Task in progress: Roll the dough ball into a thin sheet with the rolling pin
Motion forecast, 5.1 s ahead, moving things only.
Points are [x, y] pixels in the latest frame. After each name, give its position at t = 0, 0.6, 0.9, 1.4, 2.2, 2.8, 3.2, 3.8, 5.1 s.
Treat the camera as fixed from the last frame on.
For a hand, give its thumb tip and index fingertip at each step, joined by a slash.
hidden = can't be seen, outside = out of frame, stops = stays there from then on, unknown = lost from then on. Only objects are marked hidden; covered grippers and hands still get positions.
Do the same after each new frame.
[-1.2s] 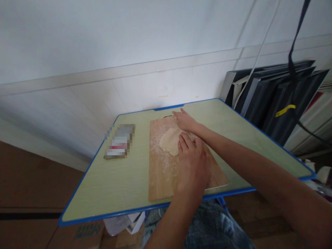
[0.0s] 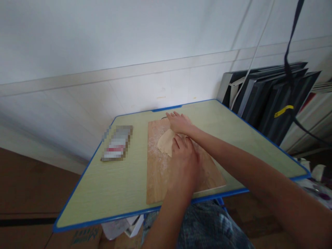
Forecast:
pale rolling pin: [182, 136] [179, 137] [191, 137] [178, 136] [177, 139] [180, 138] [193, 136] [190, 137] [178, 138]
left hand: [197, 152]/[189, 136] [197, 150]/[188, 136] [208, 155]/[195, 140] [197, 150]/[187, 139] [188, 150]/[187, 137] [192, 152]/[188, 143] [200, 153]/[195, 144] [197, 154]/[194, 144] [193, 152]/[186, 137]
right hand: [173, 122]/[167, 114] [170, 123]/[165, 119] [179, 122]/[172, 115] [168, 123]/[163, 119] [165, 125]/[162, 122] [170, 125]/[163, 121] [179, 122]/[171, 116] [175, 124]/[167, 121] [164, 124]/[162, 125]

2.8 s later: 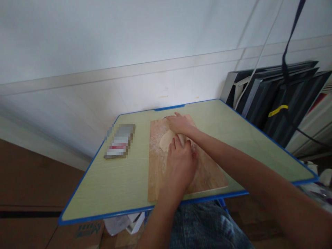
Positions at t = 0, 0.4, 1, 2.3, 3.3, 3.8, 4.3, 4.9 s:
pale rolling pin: [182, 138] [195, 136] [192, 137] [180, 138] [180, 136] [192, 133] [184, 134] [179, 134]
left hand: [194, 152]/[190, 142] [202, 153]/[197, 144] [199, 154]/[196, 143] [195, 152]/[188, 137] [195, 152]/[187, 141] [206, 151]/[196, 140] [196, 151]/[192, 141] [190, 150]/[188, 136]
right hand: [172, 124]/[166, 121] [181, 121]/[174, 115] [177, 123]/[169, 120] [167, 124]/[164, 124] [166, 125]/[163, 122] [175, 119]/[171, 114] unknown

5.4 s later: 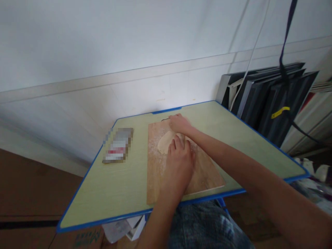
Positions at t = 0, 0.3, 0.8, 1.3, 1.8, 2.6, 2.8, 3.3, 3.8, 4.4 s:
pale rolling pin: [180, 136] [188, 139] [177, 137] [190, 138] [182, 137] [184, 137] [193, 138] [176, 140] [196, 140] [177, 141]
left hand: [192, 153]/[188, 142] [199, 155]/[191, 139] [188, 150]/[182, 135] [198, 154]/[191, 142] [192, 153]/[184, 137] [194, 153]/[182, 138] [202, 155]/[189, 138] [181, 148]/[172, 138] [210, 158]/[194, 138] [180, 150]/[174, 140]

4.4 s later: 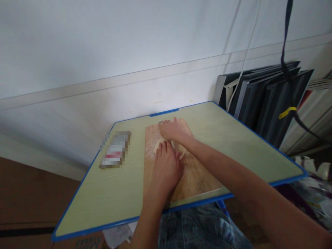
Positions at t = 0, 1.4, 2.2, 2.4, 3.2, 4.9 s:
pale rolling pin: [174, 144] [187, 144] [181, 145] [192, 144] [187, 137] [179, 141]
left hand: [177, 153]/[171, 142] [198, 160]/[190, 144] [190, 160]/[187, 145] [199, 161]/[194, 145] [196, 160]/[191, 143] [189, 158]/[186, 145]
right hand: [163, 130]/[159, 128] [176, 129]/[170, 119] [168, 131]/[164, 123] [178, 128]/[174, 122] [173, 123]/[170, 120] [165, 126]/[165, 127]

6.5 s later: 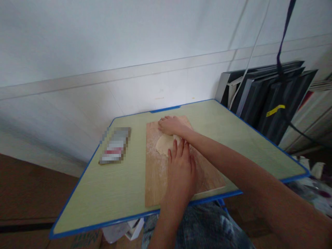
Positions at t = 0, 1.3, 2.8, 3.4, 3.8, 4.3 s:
pale rolling pin: [177, 139] [189, 137] [178, 141] [187, 135] [175, 140] [170, 136]
left hand: [189, 156]/[189, 141] [211, 158]/[203, 142] [198, 162]/[195, 145] [198, 164]/[203, 146] [159, 159]/[165, 145] [161, 138]/[155, 137]
right hand: [159, 127]/[160, 126] [168, 123]/[163, 120] [157, 131]/[157, 125] [176, 122]/[167, 120] [186, 124]/[184, 126] [179, 125]/[178, 125]

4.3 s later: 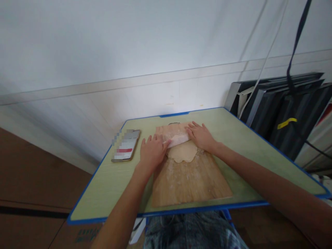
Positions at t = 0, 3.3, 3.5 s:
left hand: [170, 141]/[163, 140] [162, 135]/[165, 129] [163, 135]/[164, 130]
right hand: [188, 130]/[186, 130] [188, 140]/[190, 140] [189, 145]/[190, 140]

